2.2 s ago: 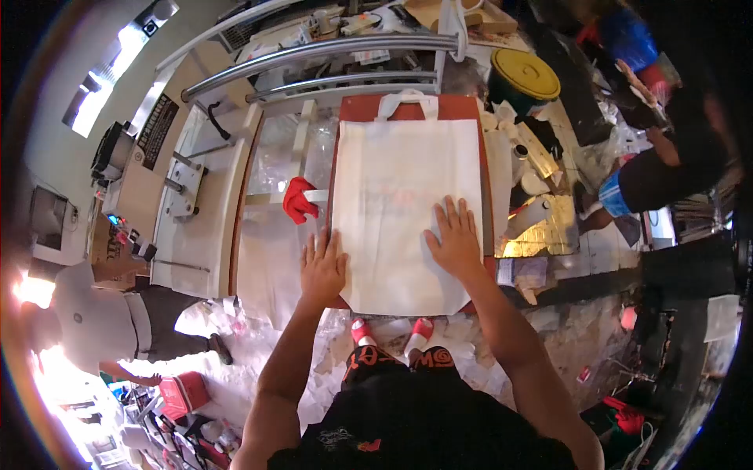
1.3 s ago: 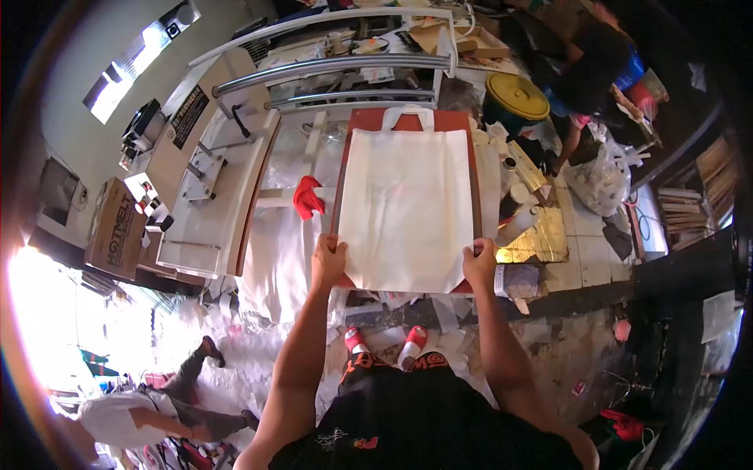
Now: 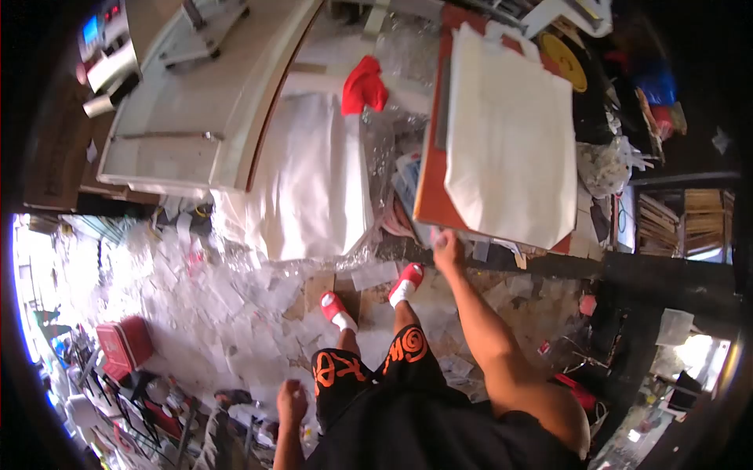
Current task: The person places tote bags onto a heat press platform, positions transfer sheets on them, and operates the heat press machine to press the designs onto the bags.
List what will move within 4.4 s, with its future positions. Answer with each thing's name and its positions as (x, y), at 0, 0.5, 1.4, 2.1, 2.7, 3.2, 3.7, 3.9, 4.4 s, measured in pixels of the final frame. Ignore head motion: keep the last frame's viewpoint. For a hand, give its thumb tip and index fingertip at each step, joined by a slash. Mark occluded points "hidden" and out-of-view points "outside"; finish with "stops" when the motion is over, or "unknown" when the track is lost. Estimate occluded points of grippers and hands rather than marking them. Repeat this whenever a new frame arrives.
logo transfer sheet: (433, 235) (525, 269) (537, 123) (535, 120) (544, 122) (544, 122) (544, 122) (544, 122) hidden
sliding heat press head: (188, 59) (188, 59) (188, 59) (188, 59) (188, 59) (186, 28) (289, 21) (408, 12) (530, 65)
left hand: (305, 386)/(300, 383) (473, 257)/(468, 242) (501, 120)/(497, 96) (497, 133)/(495, 107) (324, 86)/(317, 53) (148, 86)/(136, 81) (256, 274)/(224, 254) (288, 357)/(278, 354) (236, 380)/(241, 382)
right hand: (438, 240)/(440, 239) (564, 247)/(562, 240) (557, 168)/(567, 150) (557, 168)/(567, 149) (591, 216)/(597, 205) (562, 283)/(565, 278) (590, 192)/(595, 178) (533, 175)/(552, 126) (526, 155)/(538, 147)

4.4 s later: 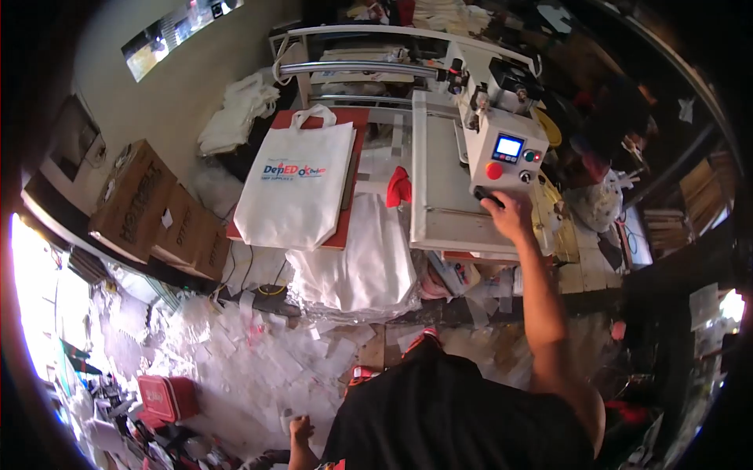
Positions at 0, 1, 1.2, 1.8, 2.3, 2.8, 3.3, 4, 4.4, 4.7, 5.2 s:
white tote bag: hidden hidden hidden (380, 285) (380, 285) (375, 262) (377, 256) (332, 265) (266, 82) (299, 185) (293, 181)
logo transfer sheet: (294, 170) (294, 170) (286, 167) (241, 242) (433, 310) hidden hidden hidden hidden hidden hidden
sliding heat press head: (488, 153) (505, 158) stops
left hand: (306, 411)/(310, 414) (245, 365)/(244, 362) (214, 328)/(217, 330) (212, 350)/(215, 354) (226, 332)/(228, 335) (245, 373)/(244, 373) (273, 345)/(272, 345) (248, 204)/(252, 192) (172, 109)/(177, 95) (244, 189)/(249, 182) (247, 184)/(250, 174)
right hand: (481, 201)/(489, 196) (366, 182)/(364, 173) (320, 163)/(323, 157) (251, 230)/(252, 227) (432, 320)/(439, 325) (399, 264)/(411, 262) (389, 265)/(397, 266) (414, 219)/(415, 218) (329, 80)/(331, 66) (333, 191)/(335, 186) (318, 181)/(321, 164)

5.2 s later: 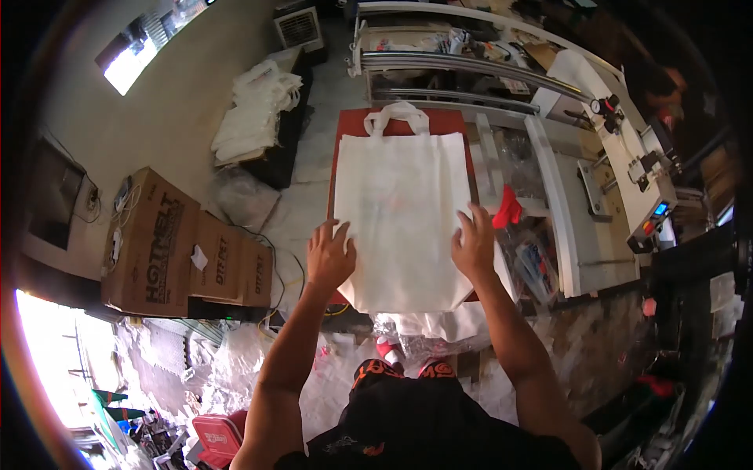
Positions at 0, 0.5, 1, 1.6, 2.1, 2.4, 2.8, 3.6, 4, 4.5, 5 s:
logo transfer sheet: hidden hidden hidden hidden hidden hidden hidden (544, 268) (517, 327) (458, 267) (405, 203)
left hand: (351, 238)/(350, 220) (374, 178)/(369, 157) (336, 266)/(330, 253) (341, 270)/(330, 263) (330, 268)/(326, 263) (308, 337)/(309, 337) (399, 415)/(396, 417) (414, 409)/(409, 409) (474, 366)/(465, 352) (405, 260)/(404, 258) (360, 206)/(352, 199)
right hand: (457, 229)/(461, 207) (431, 222)/(437, 196) (463, 222)/(471, 207) (469, 262)/(480, 251) (491, 268)/(491, 265) (532, 320)/(534, 319) (548, 269)/(549, 268) (556, 261)/(556, 261) (528, 333)/(526, 332) (499, 263)/(498, 243) (445, 237)/(453, 212)

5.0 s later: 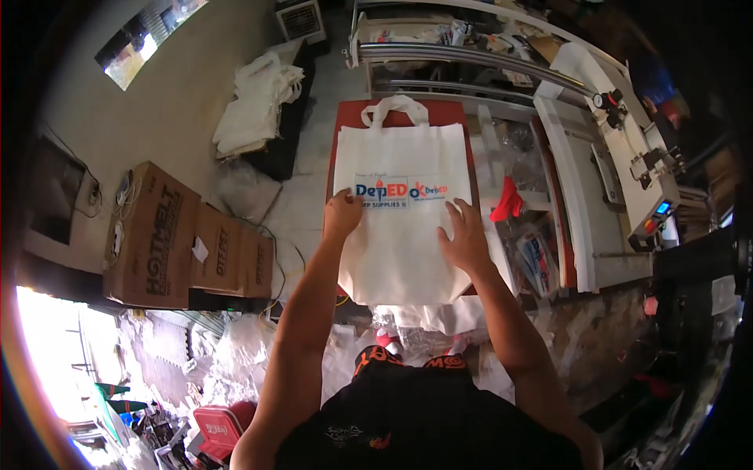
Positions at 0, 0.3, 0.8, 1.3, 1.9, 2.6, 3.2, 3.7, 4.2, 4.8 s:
logo transfer sheet: (401, 192) (400, 192) (402, 195) (404, 209) (404, 209) (404, 209) hidden hidden hidden hidden
sliding heat press head: (618, 176) (618, 176) (618, 176) (618, 176) (624, 178) (487, 160) (392, 168) (409, 170) stops
left hand: (357, 194)/(349, 188) (367, 229)/(355, 202) (367, 230)/(355, 203) (291, 283)/(280, 272) (336, 365)/(333, 366) (413, 391)/(410, 391) (406, 402)/(406, 404) (463, 386)/(460, 387) (496, 399)/(490, 400) (475, 402)/(467, 402)
right hand: (443, 227)/(451, 201) (437, 233)/(445, 207) (435, 232)/(444, 208) (607, 243)/(614, 237) (624, 236)/(632, 239) (519, 261)/(523, 249) (465, 289)/(464, 262) (627, 237)/(628, 235) (612, 196)/(612, 192) (613, 198)/(615, 193)

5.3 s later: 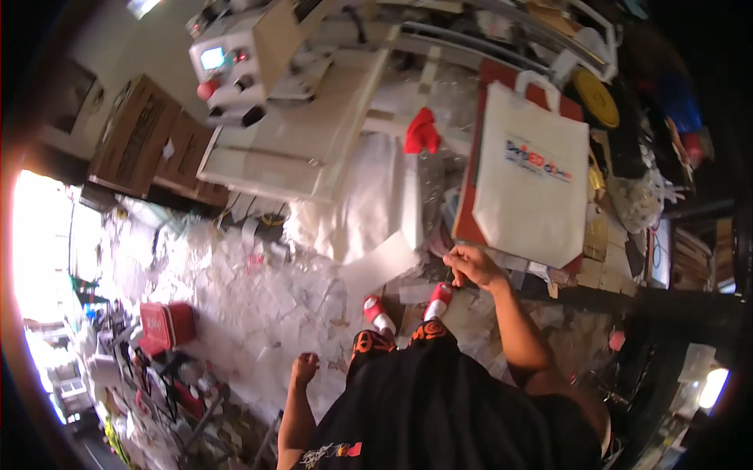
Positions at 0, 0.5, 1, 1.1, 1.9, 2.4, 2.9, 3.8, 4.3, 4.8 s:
white tote bag: (371, 200) (373, 207) (371, 208) (368, 212) (386, 283) (585, 210) (562, 161) (546, 172) stops
left hand: (314, 351)/(315, 353) (313, 394)/(315, 395) (307, 373)/(307, 375) (306, 357)/(308, 358) (334, 284)/(331, 284) (474, 61)/(465, 4) (513, 141)/(513, 127) (497, 164)/(495, 146) (403, 255)/(401, 244) (342, 353)/(338, 351)
right hand: (445, 257)/(448, 262) (404, 225)/(421, 221) (404, 224)/(414, 225) (399, 228)/(407, 227) (442, 294)/(449, 295) (677, 204)/(667, 190) (604, 193)/(601, 179) (578, 210)/(588, 197) (567, 282)/(566, 284) (482, 254)/(489, 253)

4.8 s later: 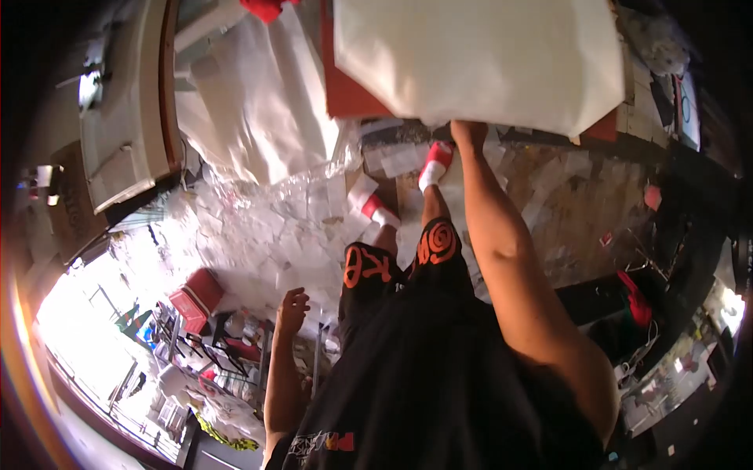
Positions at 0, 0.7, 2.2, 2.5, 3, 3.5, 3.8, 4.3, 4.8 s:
logo transfer sheet: hidden (457, 82) outside outside outside outside outside stops
sliding heat press head: (112, 106) (112, 106) (112, 106) (112, 106) (112, 106) (112, 106) (112, 106) (80, 76) (103, 45)
left hand: (304, 293)/(303, 287) (319, 313)/(320, 310) outside outside outside outside outside (53, 184)/(38, 191) (62, 150)/(60, 161)
right hand: (454, 105)/(466, 100) (465, 88)/(475, 92) unknown

